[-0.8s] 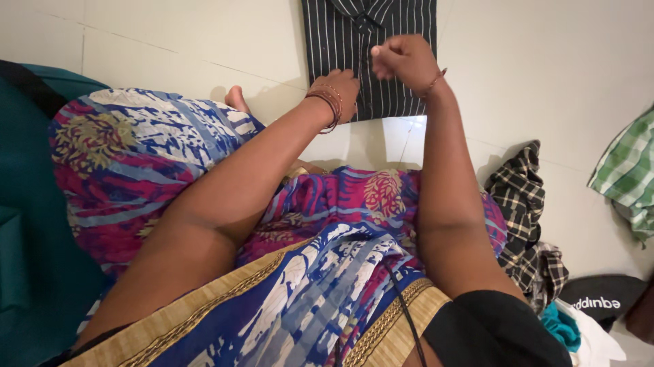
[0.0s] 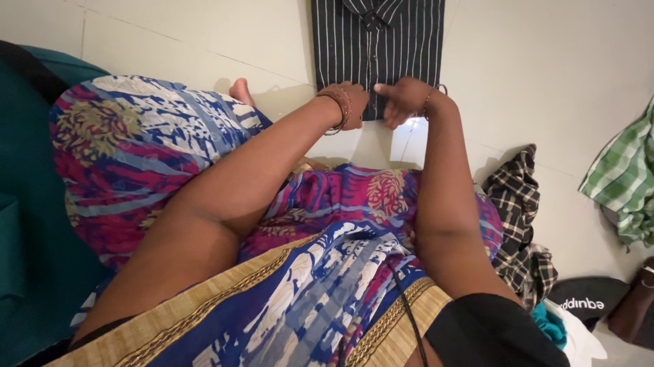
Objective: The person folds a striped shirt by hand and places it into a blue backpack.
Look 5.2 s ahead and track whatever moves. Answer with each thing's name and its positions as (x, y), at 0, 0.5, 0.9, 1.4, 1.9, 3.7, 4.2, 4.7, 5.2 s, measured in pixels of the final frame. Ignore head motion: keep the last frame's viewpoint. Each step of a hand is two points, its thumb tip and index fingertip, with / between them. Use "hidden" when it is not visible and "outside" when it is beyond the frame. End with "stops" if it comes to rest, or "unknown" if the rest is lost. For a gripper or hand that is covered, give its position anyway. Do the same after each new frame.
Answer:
left hand: (359, 124)/(360, 103) (362, 122)/(355, 114) (355, 141)/(347, 128) unknown
right hand: (379, 82)/(391, 114) (427, 62)/(429, 95) (387, 53)/(398, 82) (385, 52)/(396, 79) (388, 50)/(397, 77) (386, 47)/(394, 75) (395, 32)/(405, 17) (395, 33)/(418, 6) (418, 19)/(454, 8)

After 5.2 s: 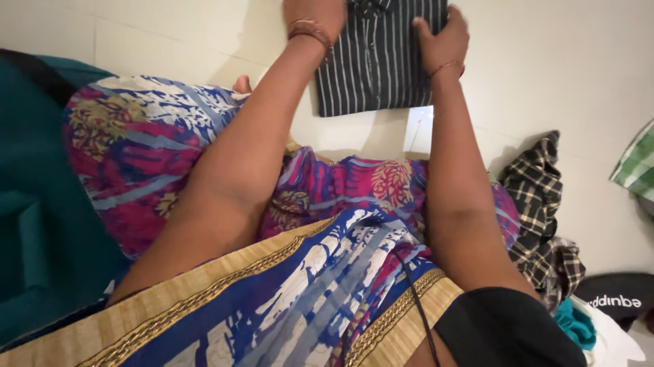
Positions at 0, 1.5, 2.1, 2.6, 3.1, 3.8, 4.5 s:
black striped shirt: (380, 56) outside outside outside (21, 212) (12, 237) outside
teal blue backpack: (46, 204) (46, 204) (46, 204) (46, 204) (46, 204) outside outside
left hand: outside/(329, 5) (81, 139)/(33, 50) unknown
right hand: (416, 17)/(452, 5) (283, 221)/(284, 193) outside (140, 220)/(174, 208) (78, 222)/(102, 201) (127, 296)/(97, 296) (111, 333)/(89, 337)

